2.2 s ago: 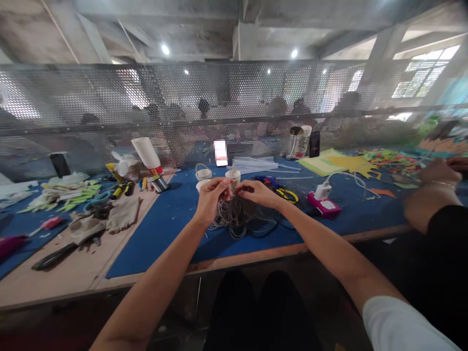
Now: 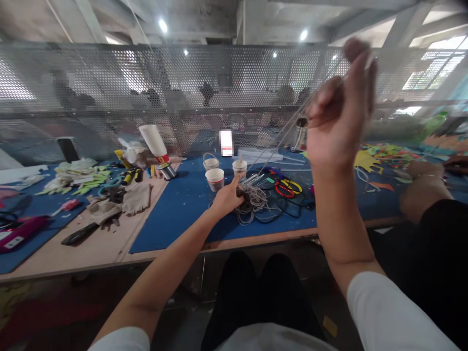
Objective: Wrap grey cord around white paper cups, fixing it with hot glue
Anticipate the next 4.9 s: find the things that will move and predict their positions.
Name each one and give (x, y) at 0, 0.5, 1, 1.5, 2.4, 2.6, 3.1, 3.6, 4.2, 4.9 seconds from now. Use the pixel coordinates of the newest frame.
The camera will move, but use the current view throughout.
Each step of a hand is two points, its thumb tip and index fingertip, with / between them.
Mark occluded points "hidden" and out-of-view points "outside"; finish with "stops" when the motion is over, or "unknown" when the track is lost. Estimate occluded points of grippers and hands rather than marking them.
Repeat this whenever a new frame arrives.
grey cord strand: (282, 137) (285, 137) (251, 164) (236, 172) (254, 176) (237, 184) (241, 184) (254, 176) (239, 187) (237, 186)
left hand: (241, 197)/(243, 175) (244, 191)/(244, 171) (240, 173)/(246, 164) (234, 170)/(230, 147) (234, 199)/(235, 190) (236, 190)/(237, 183) (240, 190)/(239, 183) (231, 196)/(231, 193) (238, 190)/(237, 188) (240, 190)/(239, 189)
right hand: (370, 62)/(346, 47) (331, 93)/(308, 97) (258, 163)/(257, 163) (246, 180)/(242, 182) (268, 160)/(268, 154) (243, 181)/(235, 179) (244, 183)/(244, 187) (277, 154)/(274, 160) (243, 186)/(241, 187) (242, 185)/(235, 182)

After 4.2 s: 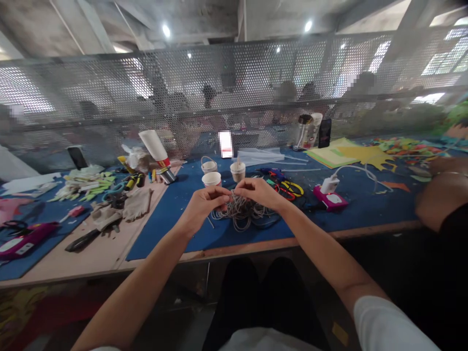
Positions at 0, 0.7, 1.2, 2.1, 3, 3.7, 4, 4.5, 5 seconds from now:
white paper cup with cord wrapping: (211, 180) (211, 180) (211, 180) (215, 182) (230, 180) (232, 177) stops
grey cord strand: (233, 193) (230, 192) (237, 193) (228, 188) (228, 177) (235, 181) (237, 179) (238, 178) (240, 176)
left hand: (231, 197)/(231, 194) (233, 197)/(233, 195) (232, 207)/(234, 205) (213, 182)/(215, 182) (226, 174)/(226, 177) (221, 176)/(224, 178) (227, 180)/(228, 178) stops
right hand: (236, 192)/(235, 193) (235, 191)/(229, 187) (244, 182)/(245, 185) (240, 189)/(240, 188) (235, 179)/(237, 176) (240, 173)/(240, 174) (242, 171)/(241, 175) (245, 168)/(240, 173) (245, 172)/(246, 170)

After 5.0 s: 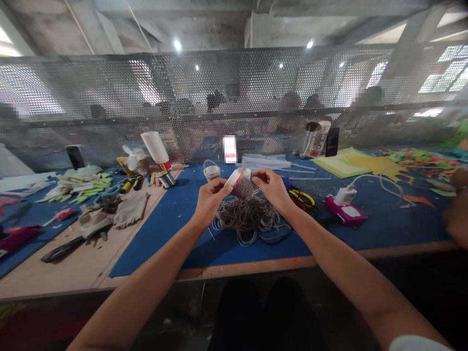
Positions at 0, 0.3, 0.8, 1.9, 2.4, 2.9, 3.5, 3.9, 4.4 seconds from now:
grey cord strand: (247, 181) (248, 179) (247, 184) (242, 190) (242, 190) (243, 189) (241, 189) stops
right hand: (252, 178)/(253, 176) (255, 176)/(253, 169) (252, 177)/(251, 172) (246, 187)/(244, 185) (246, 187)/(243, 186) (245, 187)/(244, 185) (244, 189)/(244, 190) (274, 168)/(273, 170) (280, 182)/(288, 184)

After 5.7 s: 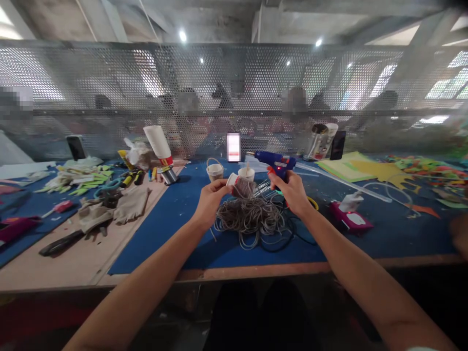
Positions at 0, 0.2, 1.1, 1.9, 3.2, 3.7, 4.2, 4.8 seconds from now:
white paper cup with cord wrapping: (238, 185) (238, 186) (232, 180) stops
blue hot glue gun: (274, 162) (271, 166) (256, 184) (254, 186) (253, 188) (254, 187) (255, 187) (256, 185)
right hand: (271, 174)/(269, 174) (266, 178)/(264, 178) (255, 193)/(257, 191) (254, 196)/(260, 195) (254, 196)/(263, 196) (254, 195)/(262, 195) stops

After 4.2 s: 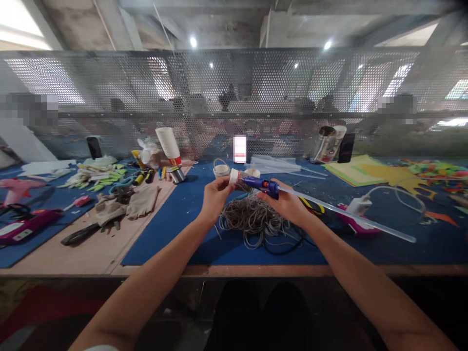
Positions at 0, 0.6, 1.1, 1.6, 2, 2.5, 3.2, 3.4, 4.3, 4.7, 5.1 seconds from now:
white paper cup with cord wrapping: (238, 179) (238, 180) (239, 179) (239, 178) (238, 178) (238, 177) (237, 178) (237, 178) (243, 184) (245, 189) (235, 182)
grey cord strand: (242, 184) (242, 184) (243, 184) (244, 183) (243, 183) (242, 183) (241, 177) (241, 177) (248, 187) (250, 192) (240, 184)
blue hot glue gun: (261, 185) (262, 183) (263, 182) (264, 181) (263, 182) (262, 185) (261, 187) (261, 187) (277, 173) (275, 174) (281, 177)
right hand: (260, 195)/(268, 195) (260, 194)/(267, 193) (261, 193)/(265, 189) (262, 191)/(265, 187) (261, 193)/(265, 190) (260, 194)/(268, 194) (260, 196)/(268, 196) (259, 197)/(267, 196) (263, 187)/(265, 186) (260, 188)/(263, 186) (274, 182)/(275, 187)

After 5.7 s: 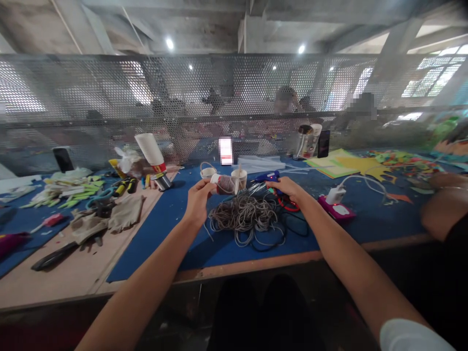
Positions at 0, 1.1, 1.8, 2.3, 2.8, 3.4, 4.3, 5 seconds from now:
white paper cup with cord wrapping: (222, 182) (228, 185) (231, 190) (235, 190) (239, 193) stops
grey cord strand: (227, 184) (234, 187) (236, 193) (243, 191) (242, 194) stops
blue hot glue gun: (268, 177) (277, 182) stops
left hand: (216, 185)/(217, 184) (224, 189)/(226, 186) (231, 192)/(232, 189) (233, 191)/(233, 189) (238, 195)/(239, 193) (236, 195)/(238, 195) (241, 198)/(240, 192) (237, 193)/(236, 195)
right hand: (264, 184)/(269, 188) (255, 178)/(258, 180) (241, 196)/(240, 194) (249, 186)/(247, 185) (244, 189)/(244, 190) (243, 189)/(244, 189) (245, 186)/(245, 186) (244, 190)/(244, 190)

